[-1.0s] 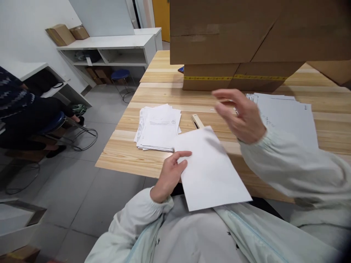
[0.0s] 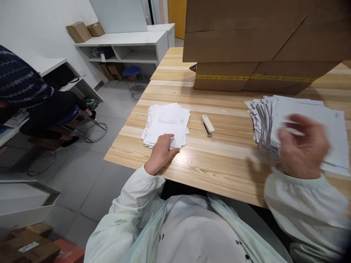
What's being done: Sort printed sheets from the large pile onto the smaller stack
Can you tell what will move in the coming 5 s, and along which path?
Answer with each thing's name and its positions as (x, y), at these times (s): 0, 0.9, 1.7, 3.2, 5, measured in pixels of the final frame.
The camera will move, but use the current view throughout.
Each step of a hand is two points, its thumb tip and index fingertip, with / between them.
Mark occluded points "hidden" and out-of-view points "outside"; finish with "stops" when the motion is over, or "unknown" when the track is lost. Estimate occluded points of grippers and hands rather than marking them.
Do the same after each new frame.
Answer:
printed paper set with round stamp: (169, 125) (169, 125) (167, 124) (164, 122) (159, 123)
left hand: (177, 148)/(175, 137) (174, 147)/(174, 139) (177, 148)/(173, 137) (167, 132)/(164, 136) unknown
right hand: (277, 140)/(290, 118) (182, 109)/(182, 109) (177, 112)/(177, 115) (167, 134)/(169, 131) (176, 128)/(175, 120)

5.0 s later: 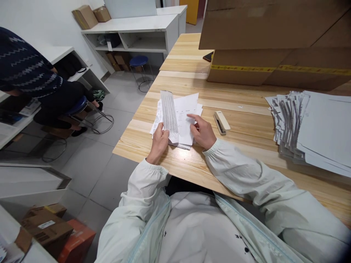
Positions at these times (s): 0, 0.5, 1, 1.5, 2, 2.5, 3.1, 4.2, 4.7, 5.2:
printed paper set with round stamp: (170, 118) (184, 117) (218, 147) (243, 147) (247, 155) (218, 183) (231, 167) (230, 174) (318, 135) (349, 130)
right hand: (188, 124)/(187, 116) (191, 127)/(189, 126) (228, 161)/(227, 157) (245, 156)/(252, 149) (255, 159)/(250, 157) (249, 119)/(240, 125) (259, 125)/(248, 124) (222, 109)/(219, 101) (324, 151)/(310, 157) (300, 148)/(282, 141)

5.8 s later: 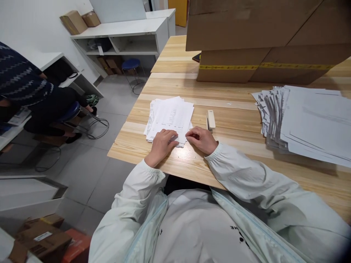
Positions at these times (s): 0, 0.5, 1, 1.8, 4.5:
paper set with text and tables: (173, 121) (173, 121) (172, 120) (168, 118) (171, 112)
left hand: (177, 142)/(177, 138) (177, 140)/(177, 138) (169, 136)/(169, 139) (164, 126)/(171, 117) (177, 139)/(179, 139)
right hand: (188, 138)/(186, 138) (188, 138)/(187, 139) (186, 133)/(182, 132) (191, 126)/(188, 127) (177, 118)/(177, 120)

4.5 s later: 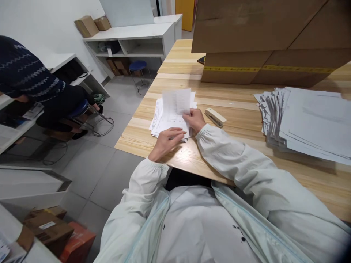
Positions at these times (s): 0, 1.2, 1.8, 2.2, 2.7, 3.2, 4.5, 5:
paper set with text and tables: (176, 111) (211, 150) (208, 153) (207, 153) (173, 143) (172, 138) (191, 149) (190, 148)
left hand: (181, 136)/(183, 136) (194, 137)/(190, 143) (191, 139)/(191, 139) (187, 137)/(194, 135) (140, 133)/(135, 124) (158, 129)/(147, 111) (184, 144)/(184, 142) (184, 143)/(185, 143)
right hand: (182, 117)/(182, 119) (219, 143)/(218, 148) (216, 144)/(214, 148) (216, 143)/(214, 148) (207, 136)/(205, 126) (184, 121)/(190, 99) unknown

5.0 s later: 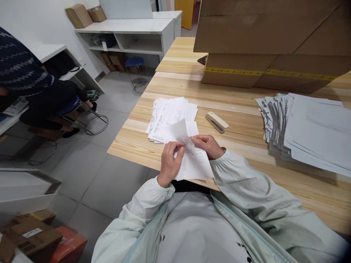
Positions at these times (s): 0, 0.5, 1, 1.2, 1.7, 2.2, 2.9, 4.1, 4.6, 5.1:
paper set with text and tables: (189, 153) (186, 150) (210, 145) (217, 146) (222, 150) (201, 152) (222, 165) (199, 165) outside (318, 128)
left hand: (183, 148)/(184, 147) (180, 147)/(177, 142) (191, 146)/(185, 137) (198, 146)/(191, 139) (209, 151)/(200, 145) (190, 150)/(186, 144) (214, 155)/(209, 150) (191, 160)/(185, 152) (262, 144)/(252, 127) (184, 146)/(183, 135)
right hand: (190, 140)/(188, 142) (191, 144)/(202, 152) (226, 151)/(237, 131) (229, 152)/(240, 132) (221, 156)/(224, 149) (247, 134)/(235, 131) (229, 120)/(227, 122) (236, 128)/(228, 126) outside/(342, 124) (280, 141)/(271, 133)

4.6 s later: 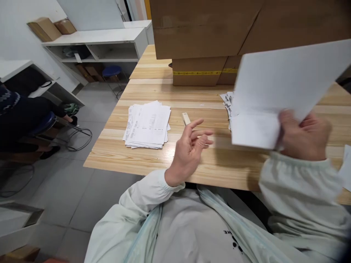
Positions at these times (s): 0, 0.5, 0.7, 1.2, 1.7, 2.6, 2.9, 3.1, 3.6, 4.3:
paper set with text and tables: (277, 95) (268, 114) stops
left hand: (208, 135)/(204, 121) (161, 147)/(160, 137) (161, 145)/(160, 137) (160, 143)/(158, 137) (152, 138)/(155, 139) (154, 127)/(152, 132) (147, 129)/(141, 122) (148, 130)/(149, 126) (153, 129)/(154, 128) (148, 126)/(144, 118)
right hand: (277, 111)/(272, 109) (230, 130)/(225, 124) (175, 142)/(174, 140) (169, 137)/(167, 136) (167, 133)/(165, 130) (153, 131)/(154, 127) (155, 126)/(156, 126) (154, 130)/(155, 125) (153, 133)/(155, 126) (159, 124)/(163, 115)

